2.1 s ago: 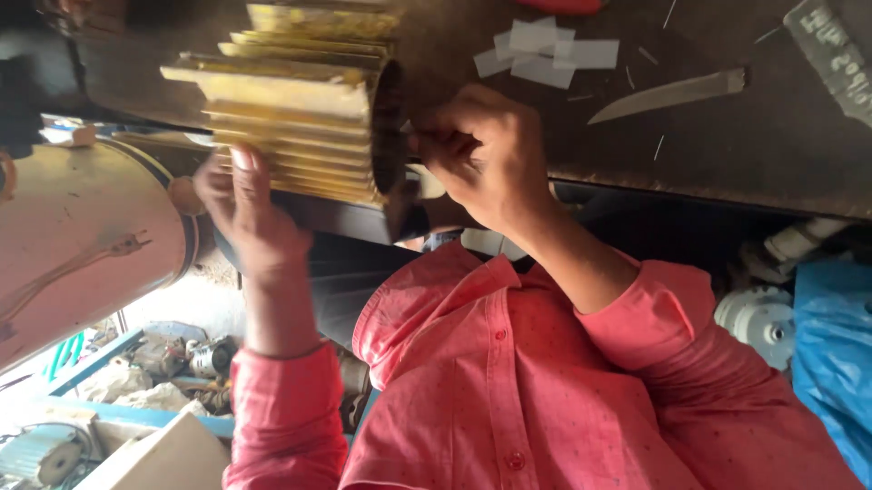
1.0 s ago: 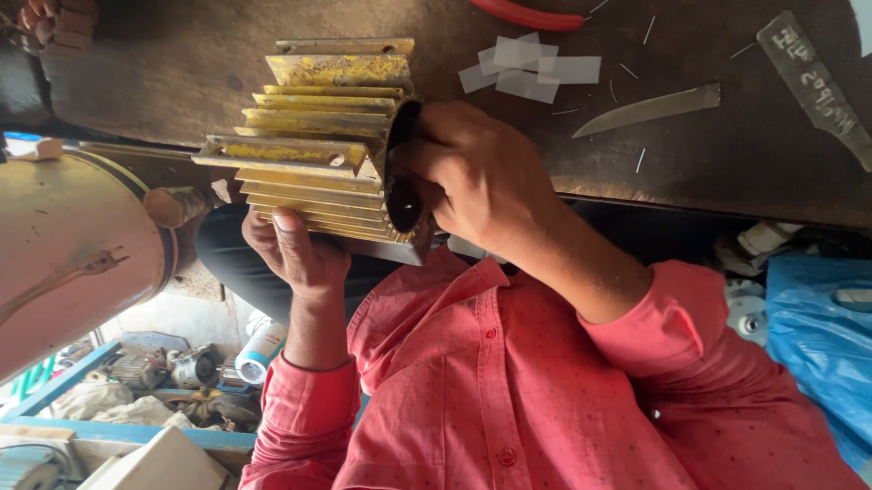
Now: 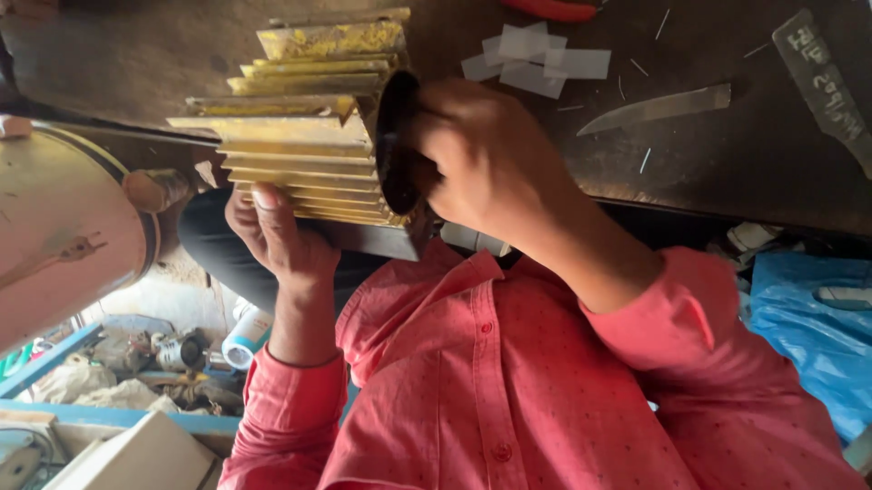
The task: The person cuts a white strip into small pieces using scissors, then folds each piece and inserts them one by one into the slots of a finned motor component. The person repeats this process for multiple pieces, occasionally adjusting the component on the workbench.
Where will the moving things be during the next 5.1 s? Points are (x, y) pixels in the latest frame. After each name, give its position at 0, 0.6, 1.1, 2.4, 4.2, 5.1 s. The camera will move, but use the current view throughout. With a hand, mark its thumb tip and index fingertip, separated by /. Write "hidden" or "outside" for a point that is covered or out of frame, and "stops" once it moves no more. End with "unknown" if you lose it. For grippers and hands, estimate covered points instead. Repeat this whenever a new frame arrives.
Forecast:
yellow finned motor housing: (311, 133) (453, 158) (432, 186) (349, 148) (238, 170) (238, 170)
small white insulation strip: (579, 64) (579, 64) hidden hidden hidden (504, 284)
left hand: (258, 198)/(292, 165) (484, 266)/(414, 211) (436, 290)/(374, 232) (382, 240)/(348, 191) (142, 213)/(120, 187) (493, 281)/(499, 278)
right hand: (414, 162)/(411, 140) (493, 183)/(504, 155) (548, 159)/(554, 144) (476, 199)/(501, 132) unknown

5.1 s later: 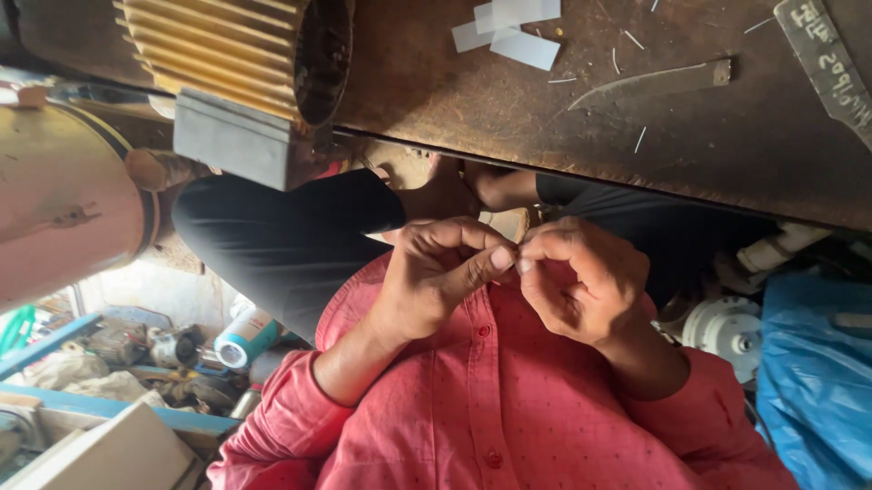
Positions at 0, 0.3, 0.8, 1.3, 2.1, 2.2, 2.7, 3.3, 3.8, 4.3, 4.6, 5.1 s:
handleless knife blade: (657, 83) (657, 83) (657, 83) (657, 83) hidden hidden hidden hidden hidden hidden (592, 116) (580, 120)
small white insulation strip: (518, 255) (524, 260) (520, 270) (521, 270) hidden hidden hidden (588, 72) (566, 94) (542, 126) (543, 132) (542, 135)
left hand: (504, 257)/(512, 255) (509, 255)/(518, 254) (506, 275)/(516, 270) (509, 275)/(521, 271) (522, 340)/(515, 310) (530, 321)/(529, 293) (536, 242)/(543, 196) (567, 74)/(582, 48) (550, 187)/(557, 167) (544, 194)/(573, 128) (540, 193)/(563, 138) (547, 196)/(560, 159)
right hand: (525, 249)/(531, 244) (531, 249)/(538, 242) (532, 259)/(534, 256) (528, 257)/(531, 257) (550, 294)/(564, 277) (554, 249)/(566, 231) (599, 15)/outside (613, 22)/outside (663, 72)/(666, 42) (645, 110)/(631, 93) (598, 112)/(594, 93) (578, 124)/(592, 116)

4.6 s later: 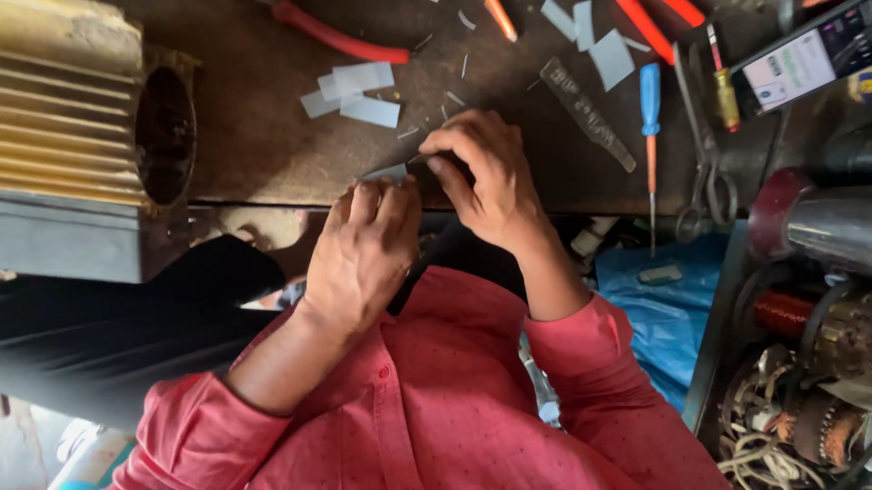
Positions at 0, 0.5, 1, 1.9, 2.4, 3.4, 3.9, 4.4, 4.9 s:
handleless knife blade: (420, 158) (414, 161) (408, 165) (399, 168) (414, 173) (453, 143) stops
small white insulation strip: (387, 174) (388, 177) (389, 171) (382, 178) (387, 178) (373, 221) (384, 222) (415, 226) (439, 230)
left hand: (398, 227)/(405, 177) (405, 229)/(408, 195) (407, 224)/(412, 195) (394, 220)/(400, 178) (404, 223)/(406, 184) (398, 246)/(406, 225) (364, 247)/(345, 222) (382, 269)/(380, 252) (420, 237)/(427, 227)
right hand: (426, 153)/(418, 139) (414, 164)/(424, 156) (388, 126)/(403, 124) (423, 159)/(425, 160) (429, 173)/(432, 168) (453, 152)/(448, 139) (411, 241)/(410, 223) (415, 245)/(412, 233) (406, 197)/(403, 183)

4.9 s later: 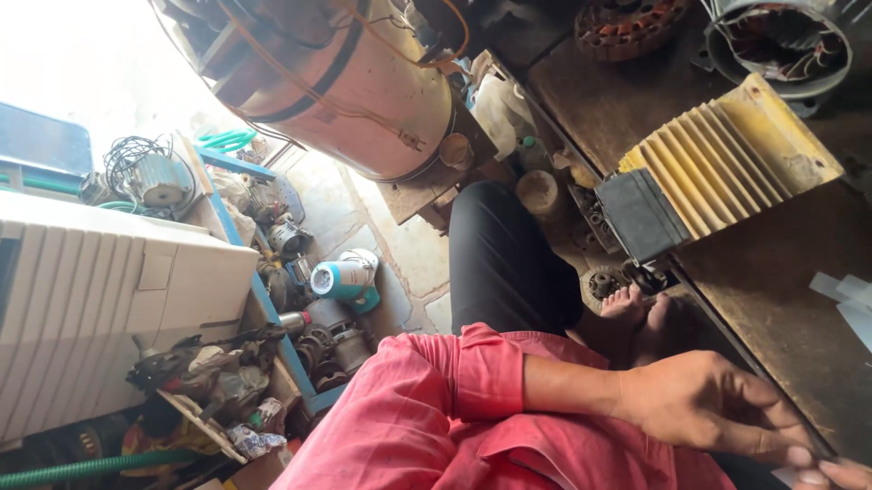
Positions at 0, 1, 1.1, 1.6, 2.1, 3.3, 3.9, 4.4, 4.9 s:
handleless knife blade: outside outside outside outside outside outside outside outside (849, 388)
small white insulation strip: (790, 475) hidden hidden outside outside outside (798, 379) (778, 363) (778, 367)
left hand: (774, 458)/(784, 460) outside/(752, 479) outside/(756, 489) outside outside outside (804, 384)/(825, 348) (735, 400)/(800, 380) (737, 405)/(797, 383)
right hand: (780, 417)/(793, 407) outside outside outside outside outside outside outside (841, 383)/(867, 391)

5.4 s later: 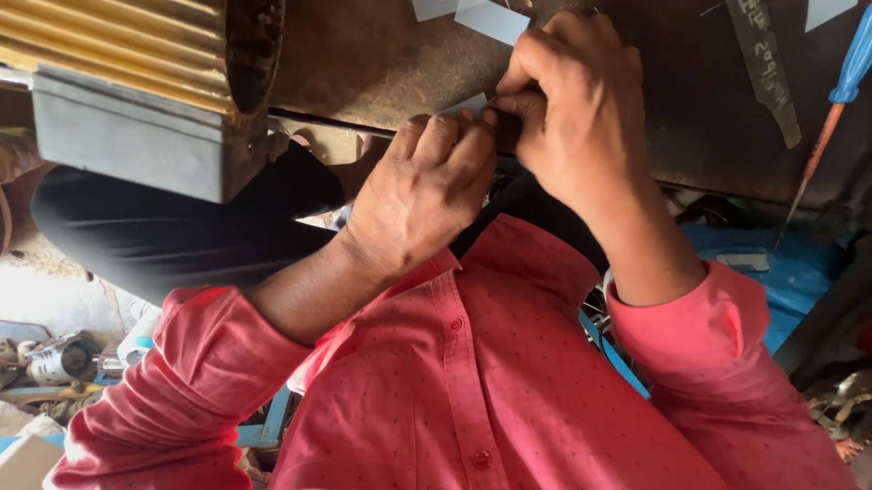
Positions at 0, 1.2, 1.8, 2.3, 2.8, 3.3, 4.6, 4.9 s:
handleless knife blade: (493, 103) (486, 96) (493, 96) (492, 97) (490, 96) (608, 63) stops
small white insulation strip: (466, 105) (473, 97) (459, 105) (452, 110) (451, 104) hidden (489, 202) (470, 210)
left hand: (467, 168)/(484, 124) (484, 152)/(491, 134) (480, 136)/(498, 80) (473, 137)/(487, 96) (474, 147)/(472, 135) (451, 164)/(455, 135) (458, 217)/(458, 208) (443, 216)/(442, 223)
right hand: (521, 95)/(523, 95) (480, 54)/(484, 41) (486, 67)/(492, 64) (501, 88)/(507, 83) (516, 89)/(503, 82) (511, 152)/(520, 129) (514, 200)/(520, 203) (484, 212)/(493, 198)

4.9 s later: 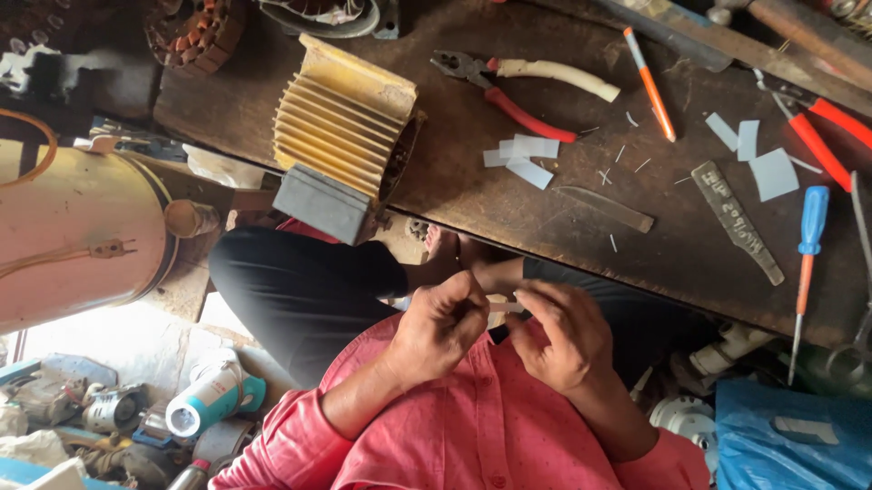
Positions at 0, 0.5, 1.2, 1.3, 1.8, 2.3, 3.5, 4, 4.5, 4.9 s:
yellow finned motor housing: (345, 136) (345, 136) (345, 131) (347, 136) (408, 193) (387, 196) (389, 205) (392, 199) (370, 201) (368, 200)
small white insulation strip: (504, 308) (495, 321) (511, 324) (499, 291) (450, 215) hidden (453, 215) hidden hidden hidden
left hand: (483, 310)/(481, 314) (484, 324)/(482, 328) (390, 148)/(290, 41) (383, 153)/(287, 59) (425, 243)/(361, 177) (395, 226)/(336, 154) (401, 219)/(367, 166) (404, 218)/(374, 170) (378, 220)/(333, 166) (381, 223)/(338, 162)
right hand: (516, 312)/(523, 298) (510, 313)/(506, 310) (506, 328)/(519, 313) (499, 299)/(511, 285) (448, 223)/(457, 213) (441, 221)/(444, 208) (454, 225)/(462, 202) (459, 220)/(456, 202) (437, 228)/(440, 213) (450, 235)/(453, 211)

